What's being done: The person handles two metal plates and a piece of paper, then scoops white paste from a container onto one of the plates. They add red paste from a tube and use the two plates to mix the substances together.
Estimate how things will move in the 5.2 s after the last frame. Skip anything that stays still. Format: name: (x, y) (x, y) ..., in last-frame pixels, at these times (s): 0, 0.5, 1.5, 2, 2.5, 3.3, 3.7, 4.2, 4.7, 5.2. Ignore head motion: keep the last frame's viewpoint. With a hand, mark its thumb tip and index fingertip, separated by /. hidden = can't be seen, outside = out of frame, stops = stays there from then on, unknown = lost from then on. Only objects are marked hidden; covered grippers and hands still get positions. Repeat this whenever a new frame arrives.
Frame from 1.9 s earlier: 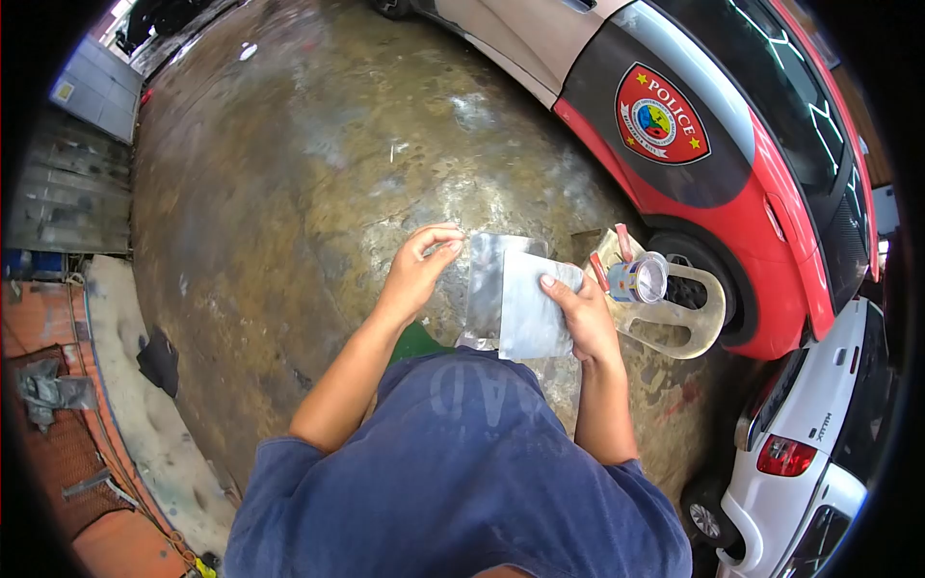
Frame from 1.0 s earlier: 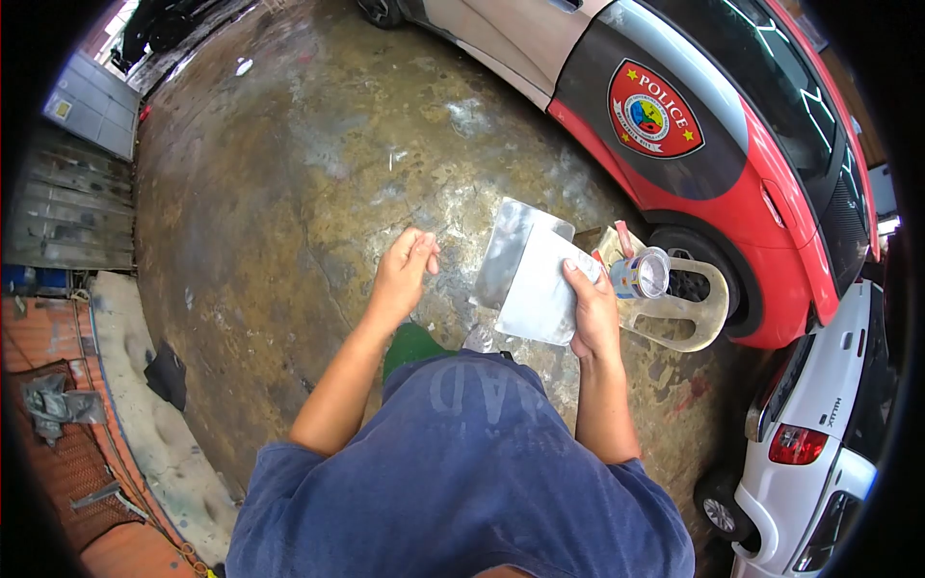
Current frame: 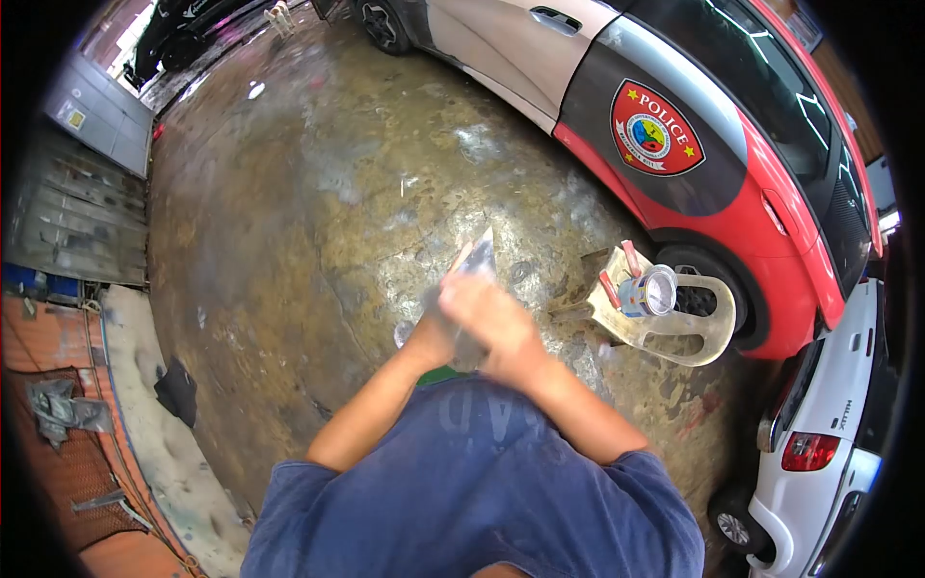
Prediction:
metal plate with pink-stained corner: (468, 272) (459, 277) (454, 299) (460, 259) (474, 251) (477, 264) (472, 262) (463, 289) (405, 280) (321, 247)
plain metal plate: (465, 340) (452, 349) (532, 260) (509, 288) (506, 305) (489, 321) (495, 307) (528, 268) (428, 215) (336, 215)
left hand: (479, 306)/(467, 252) (476, 315)/(461, 252) (409, 273)/(441, 274) (450, 275)/(451, 231) (459, 268)/(460, 225) (442, 276)/(476, 244) (450, 275)/(476, 249) (465, 291)/(472, 257) (396, 283)/(390, 257) (319, 277)/(330, 265)
right hand: (469, 331)/(446, 299) (468, 346)/(441, 317) (534, 273)/(530, 241) (512, 272)/(521, 257) (515, 287)/(518, 277) (497, 305)/(500, 278) (499, 293)/(501, 278) (535, 249)/(535, 234) (456, 212)/(438, 205) (348, 248)/(331, 280)

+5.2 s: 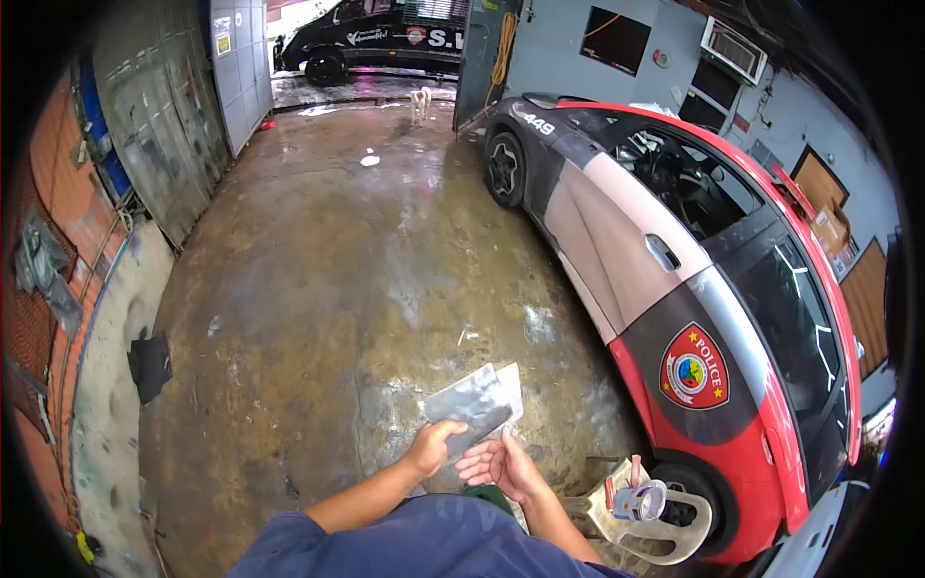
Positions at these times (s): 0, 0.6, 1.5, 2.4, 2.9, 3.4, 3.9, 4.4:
metal plate with pink-stained corner: (465, 407) (446, 393) (445, 416) (457, 413) (465, 429) (463, 462) (460, 485) (457, 439)
plain metal plate: (503, 396) (417, 440) hidden (442, 449) (479, 415) (528, 406) (492, 439) (569, 426)
left hand: (454, 432)/(466, 426) (455, 416)/(451, 378) (453, 439)/(453, 394) (459, 461)/(462, 402) (473, 451)/(462, 394) (439, 478)/(452, 410) (425, 484)/(459, 415) (441, 442)/(447, 431)
right hand: (505, 429)/(469, 443) (443, 439)/(420, 416) (456, 428)/(452, 403) (453, 460)/(442, 434) (484, 425)/(489, 400) (527, 418)/(531, 392) (485, 471)/(482, 444) (576, 423)/(584, 413)

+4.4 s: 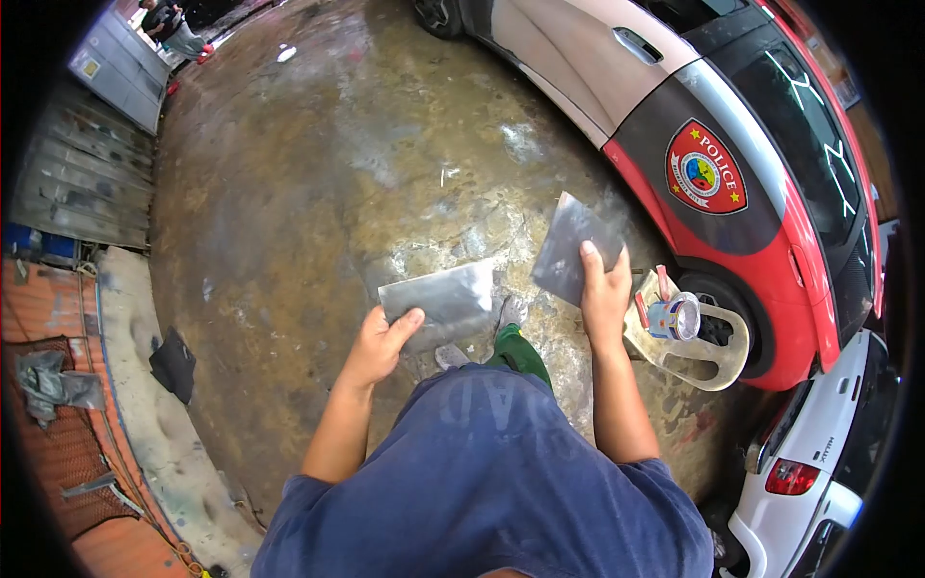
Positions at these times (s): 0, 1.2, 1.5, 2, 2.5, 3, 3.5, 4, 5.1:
metal plate with pink-stained corner: (439, 303) (471, 297) (467, 298) (491, 267) (479, 249) (558, 242) (452, 334) hidden hidden
plain metal plate: (577, 251) (526, 311) (521, 313) (538, 290) (518, 283) (440, 289) (451, 267) (445, 287) (455, 305)
left hand: (419, 315)/(426, 297) (436, 273)/(448, 275) (446, 278)/(456, 288) (428, 286)/(431, 269) (446, 306)/(431, 271) (439, 314)/(439, 260) (460, 321)/(441, 239) (463, 310)/(448, 245) (479, 327)/(467, 262)
right hand: (585, 247)/(592, 231) (536, 286)/(525, 280) (528, 288)/(519, 285) (552, 267)/(541, 262) (548, 267)/(528, 256) (567, 242)/(570, 226) (469, 326)/(442, 305) (469, 299)/(454, 264) (472, 330)/(460, 285)

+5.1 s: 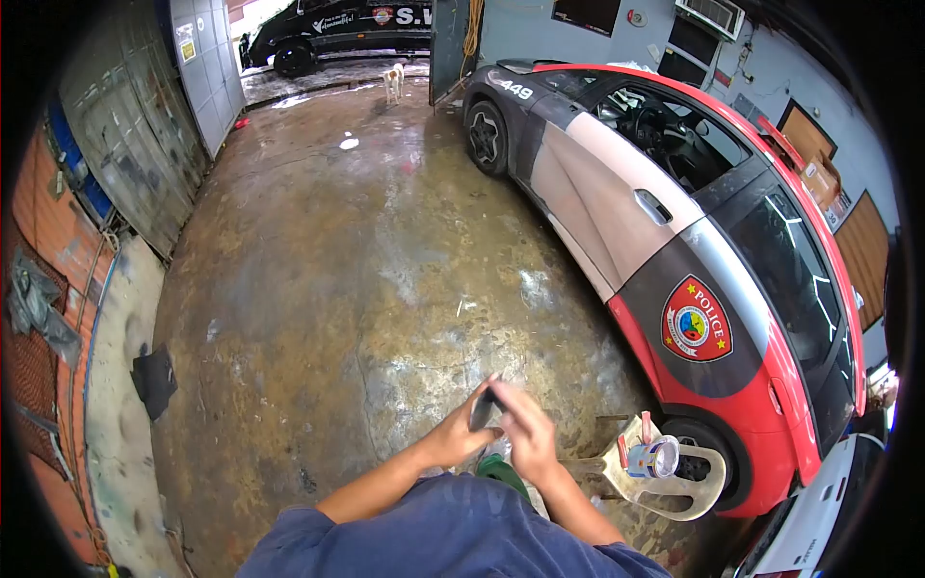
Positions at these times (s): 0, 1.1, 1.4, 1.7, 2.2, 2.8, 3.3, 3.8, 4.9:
metal plate with pink-stained corner: hidden (484, 424) (514, 399) (519, 418) (526, 433) (601, 463) (668, 547) (689, 570) (676, 457)
plain metal plate: (481, 409) (458, 367) (503, 350) (477, 399) (489, 408) (584, 427) (667, 520) (707, 552) (752, 483)
left hand: (498, 427)/(496, 379) (450, 379)/(449, 364) (471, 403)/(480, 390) (476, 438)/(461, 445) (428, 363)/(428, 380) (559, 462)/(557, 455) (659, 455)/(650, 469) (547, 521)/(534, 530) (674, 460)/(671, 461)
right hand: (498, 424)/(496, 391) (488, 410)/(505, 377) (532, 390)/(527, 376) (528, 410)/(522, 403) (534, 417)/(529, 411) (615, 455)/(611, 445) (678, 541)/(675, 534) (700, 572)/(701, 566) (756, 504)/(760, 487)

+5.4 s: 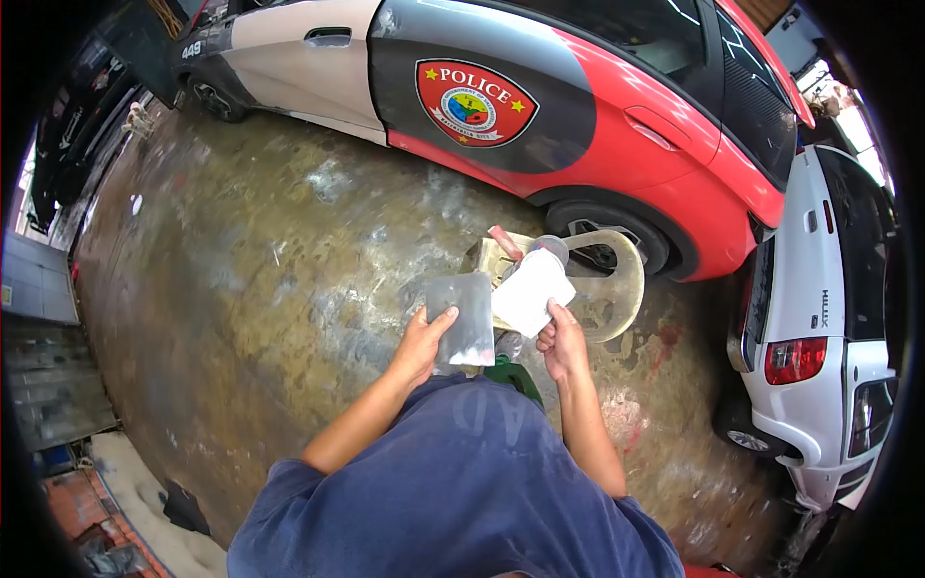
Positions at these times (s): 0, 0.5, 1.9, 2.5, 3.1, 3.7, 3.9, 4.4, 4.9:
metal plate with pink-stained corner: (460, 319) (480, 345) (472, 283) (483, 262) (459, 295) (496, 270) (518, 260) (569, 244) (574, 221)
plain metal plate: (532, 293) (500, 280) (449, 244) (461, 221) (433, 256) (482, 242) (510, 230) (559, 209) (551, 176)
long metal mixing stick: hidden hidden (561, 284) (560, 279) (536, 292) (587, 285) (608, 273) (633, 263) (629, 239)
left hand: (454, 311)/(457, 302) (469, 324)/(476, 322) (460, 263)/(453, 272) (472, 244)/(466, 255) (444, 280)/(443, 291) (486, 253)/(482, 269) (513, 244)/(509, 256) (559, 226)/(563, 237) (554, 200)/(567, 202)
right hand: (551, 301)/(548, 306) (539, 298)/(517, 286) (581, 289)/(581, 285) (579, 287)/(577, 289) (549, 297)/(545, 298) (612, 301)/(606, 301) (643, 294)/(635, 295) (678, 285)/(670, 287) (677, 263)/(672, 258)

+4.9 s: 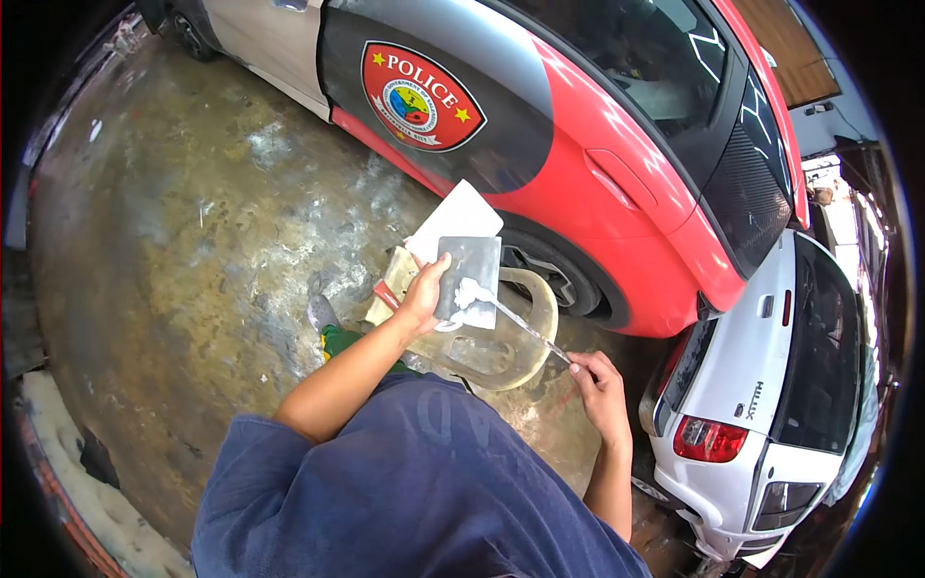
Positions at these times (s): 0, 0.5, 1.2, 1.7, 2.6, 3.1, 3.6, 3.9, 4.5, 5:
metal plate with pink-stained corner: (467, 282) (447, 290) (419, 294) (353, 328) (360, 315) (414, 298) (480, 298) (467, 305) (445, 318) (439, 305)
plain metal plate: (454, 221) (441, 225) (410, 239) (330, 271) (335, 263) (408, 257) (483, 239) (457, 230) (445, 242) (427, 241)
long metal mixing stick: (523, 325) (513, 328) (533, 339) (460, 323) (459, 332) (507, 342) (539, 344) (533, 337) (534, 342) (546, 352)
left hand: (447, 253)/(466, 256) (431, 257)/(455, 261) (407, 272)/(413, 273) (328, 309)/(340, 303) (339, 295)/(351, 296) (405, 275)/(404, 285) (462, 268)/(479, 274) (440, 265)/(464, 268) (427, 275)/(453, 282) (418, 273)/(435, 279)
right hand: (575, 368)/(572, 358) (580, 379)/(571, 365) (580, 384)/(578, 374) (473, 339)/(471, 339) (473, 347)/(469, 345) (545, 375)/(536, 371) (595, 383)/(584, 384) (595, 380)/(595, 368) (612, 393)/(606, 382) (614, 404)/(614, 394)

